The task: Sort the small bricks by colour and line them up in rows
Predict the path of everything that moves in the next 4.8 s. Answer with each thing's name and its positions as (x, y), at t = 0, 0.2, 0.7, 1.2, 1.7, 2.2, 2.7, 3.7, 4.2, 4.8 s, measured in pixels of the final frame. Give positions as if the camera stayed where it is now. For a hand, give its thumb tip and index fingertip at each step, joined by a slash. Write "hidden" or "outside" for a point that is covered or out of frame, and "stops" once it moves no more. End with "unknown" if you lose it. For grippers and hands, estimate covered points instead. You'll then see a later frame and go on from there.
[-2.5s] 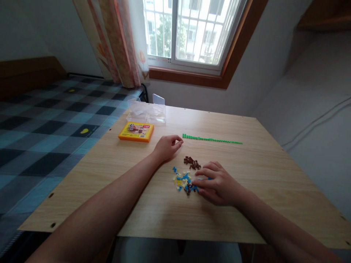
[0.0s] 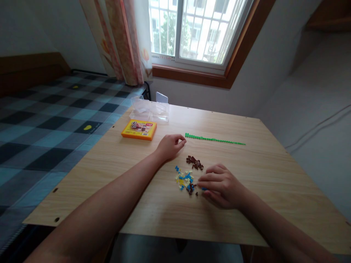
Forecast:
right hand: (205, 193)/(197, 187) (204, 194)/(194, 188) (202, 197)/(194, 187) (202, 188)/(196, 178) (201, 195)/(194, 187) (203, 188)/(197, 182) (208, 182)/(202, 178) (204, 196)/(195, 187) (201, 199)/(192, 190) (202, 200)/(193, 190)

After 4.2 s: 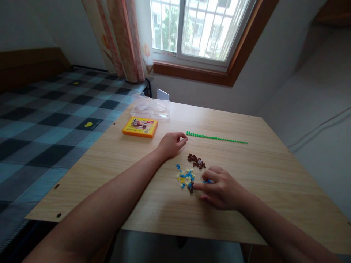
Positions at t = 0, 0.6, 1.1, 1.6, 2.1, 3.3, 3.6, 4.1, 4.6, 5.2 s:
right hand: (202, 197)/(193, 188) (203, 198)/(194, 188) (202, 193)/(194, 183) (200, 195)/(193, 185) (200, 195)/(193, 185) (204, 194)/(196, 185) (203, 198)/(194, 186) (205, 181)/(198, 171) (207, 191)/(202, 187) (202, 203)/(195, 191)

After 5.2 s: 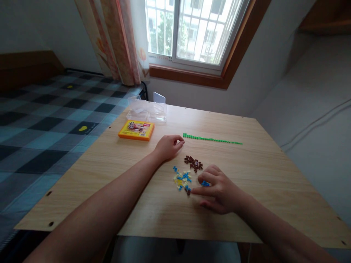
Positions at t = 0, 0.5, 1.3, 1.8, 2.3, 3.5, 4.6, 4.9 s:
left hand: (183, 143)/(183, 144) (183, 143)/(183, 144) (183, 143)/(184, 144) (183, 143)/(183, 145) (183, 143)/(184, 145) (183, 143)/(184, 144) (187, 155)/(182, 154) (188, 164)/(179, 161)
right hand: (199, 204)/(192, 193) (197, 208)/(189, 197) (199, 212)/(189, 199) (199, 210)/(190, 198) (199, 206)/(191, 194) (199, 215)/(191, 202) (211, 168)/(204, 167) (204, 178)/(197, 176)

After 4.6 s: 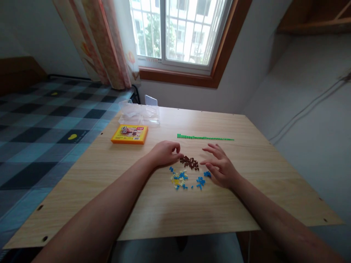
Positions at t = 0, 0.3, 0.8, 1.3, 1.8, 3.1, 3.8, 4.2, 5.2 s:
left hand: (182, 155)/(178, 155) (184, 164)/(175, 162) (188, 160)/(178, 161) (193, 166)/(183, 163) (184, 153)/(174, 156) (174, 159)/(166, 159) (174, 169)/(167, 167) (168, 173)/(163, 168) (180, 169)/(169, 169)
right hand: (206, 166)/(200, 165) (200, 176)/(194, 175) (201, 166)/(195, 165) (198, 169)/(192, 167) (203, 167)/(198, 171) (210, 156)/(212, 168) (189, 163)/(189, 175) (185, 158)/(183, 173) (203, 147)/(208, 157)

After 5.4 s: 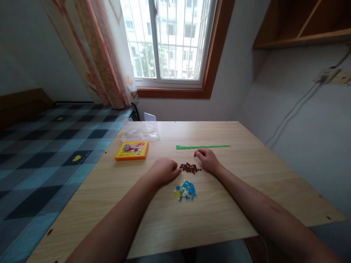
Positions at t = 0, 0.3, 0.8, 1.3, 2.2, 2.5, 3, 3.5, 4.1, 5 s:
long brown brick: hidden hidden (183, 158) (178, 155) (177, 153) (177, 154) (177, 152) stops
left hand: (181, 170)/(174, 175) (178, 157)/(176, 164) (177, 160)/(180, 161) (177, 160)/(182, 160) (173, 154)/(178, 155) (176, 155)/(178, 156) (176, 153)/(178, 154) (176, 152)/(178, 153) (174, 150)/(176, 151) (177, 152)/(178, 153)
right hand: (196, 152)/(196, 159) (194, 161)/(189, 166) (188, 159)/(184, 162) (193, 153)/(187, 155) (193, 154)/(190, 159) stops

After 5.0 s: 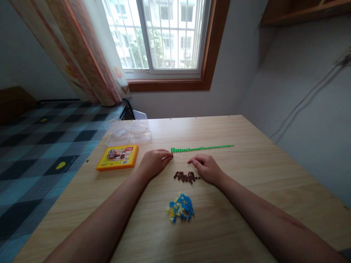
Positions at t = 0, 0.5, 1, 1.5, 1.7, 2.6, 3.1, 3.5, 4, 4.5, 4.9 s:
left hand: (172, 157)/(173, 158) (171, 157)/(173, 158) (171, 157)/(173, 158) (169, 154)/(168, 156) (172, 159)/(165, 165) (176, 168)/(165, 171) (175, 168)/(165, 171) (173, 171)/(163, 171) (175, 172)/(164, 173) (177, 174)/(166, 174) (176, 171)/(166, 174)
right hand: (191, 160)/(188, 165) (191, 160)/(188, 165) (191, 160)/(188, 165) (190, 164)/(187, 165) (192, 165)/(187, 165) (192, 168)/(182, 169) (192, 171)/(180, 173) (190, 172)/(181, 173) (188, 173)/(186, 174) (187, 171)/(186, 172) (187, 169)/(187, 171)

